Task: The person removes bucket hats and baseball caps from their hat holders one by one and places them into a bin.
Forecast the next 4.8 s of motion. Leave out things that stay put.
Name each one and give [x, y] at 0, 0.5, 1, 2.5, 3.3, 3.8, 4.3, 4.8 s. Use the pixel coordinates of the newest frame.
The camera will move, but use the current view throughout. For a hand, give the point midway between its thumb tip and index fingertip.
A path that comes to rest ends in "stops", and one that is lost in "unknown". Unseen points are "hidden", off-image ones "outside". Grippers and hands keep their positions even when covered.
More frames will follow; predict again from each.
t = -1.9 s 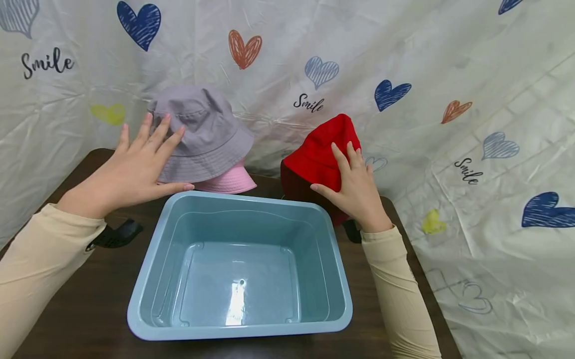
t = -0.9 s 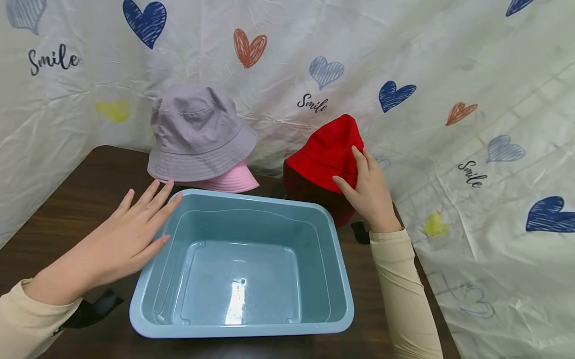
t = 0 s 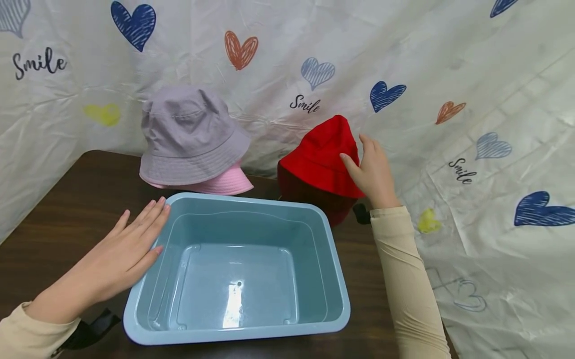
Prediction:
right hand: [360, 145] [355, 140] [352, 139] [354, 137] [361, 134] [371, 132] [370, 135] [359, 141]

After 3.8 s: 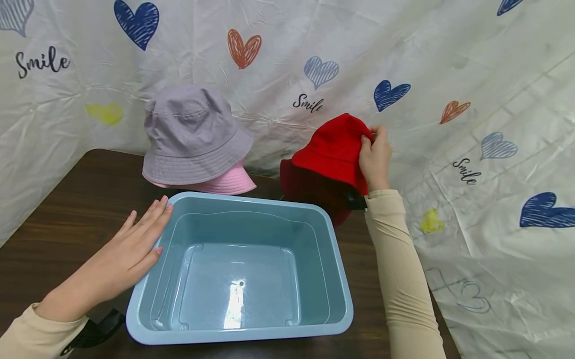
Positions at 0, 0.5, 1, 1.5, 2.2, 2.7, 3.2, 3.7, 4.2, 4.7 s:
bright red bucket hat: [335, 152] [335, 155] [335, 157] [334, 160] [328, 171] [327, 170] [331, 167] [333, 169] [332, 167] [327, 166]
right hand: [375, 132] [374, 135] [363, 140] [357, 146] [358, 153] [355, 145] [367, 137] [360, 137] stops

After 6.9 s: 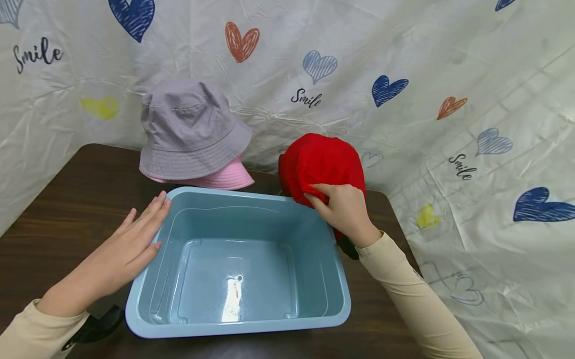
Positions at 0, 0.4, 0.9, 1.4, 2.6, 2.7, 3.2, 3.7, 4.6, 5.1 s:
bright red bucket hat: [322, 170] [318, 175] [312, 179] [298, 188] [283, 206] [282, 206] [281, 203] [281, 210] [253, 230] [243, 256]
right hand: [316, 191] [311, 200] [300, 212] [285, 226] [259, 256] [258, 257] [279, 246] [270, 262] [249, 283] [237, 293]

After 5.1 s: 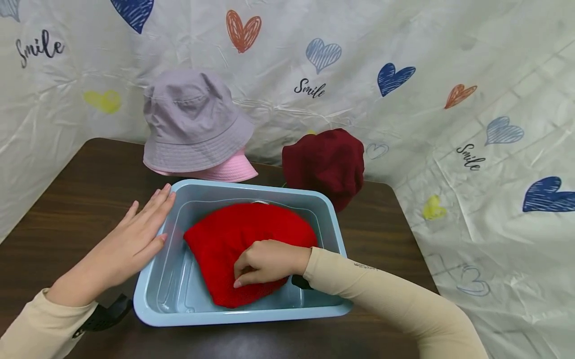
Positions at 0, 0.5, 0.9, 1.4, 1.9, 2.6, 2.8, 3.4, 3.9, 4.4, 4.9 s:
bright red bucket hat: [248, 247] [244, 262] [246, 264] stops
right hand: [243, 284] [242, 255] unknown

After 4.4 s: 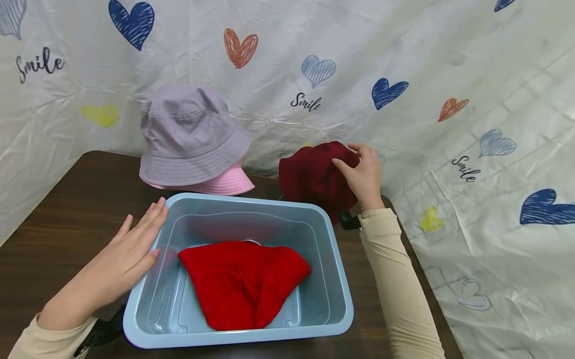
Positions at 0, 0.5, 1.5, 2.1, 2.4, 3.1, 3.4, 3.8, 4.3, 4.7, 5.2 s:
right hand: [350, 152] [345, 153] [344, 154] [348, 151] [350, 150] [355, 149] [355, 147] [357, 143] [366, 140] [368, 142] [372, 150]

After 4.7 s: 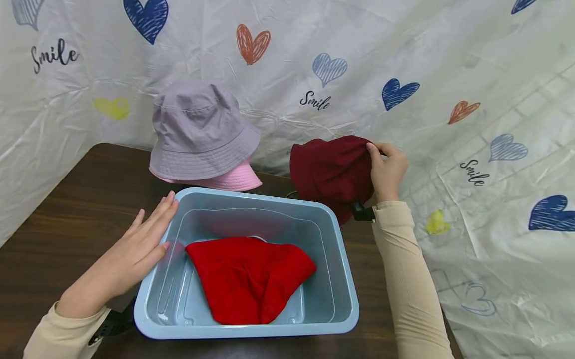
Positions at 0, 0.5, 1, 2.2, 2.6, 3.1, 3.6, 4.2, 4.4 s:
dark maroon bucket hat: [332, 174] [333, 174] [335, 177] [343, 175] [348, 180] [348, 181] [351, 183] [353, 176] [357, 174]
right hand: [378, 143] [381, 151] [375, 147] [380, 153] [388, 163] [387, 177] [391, 186] [396, 168] [401, 164]

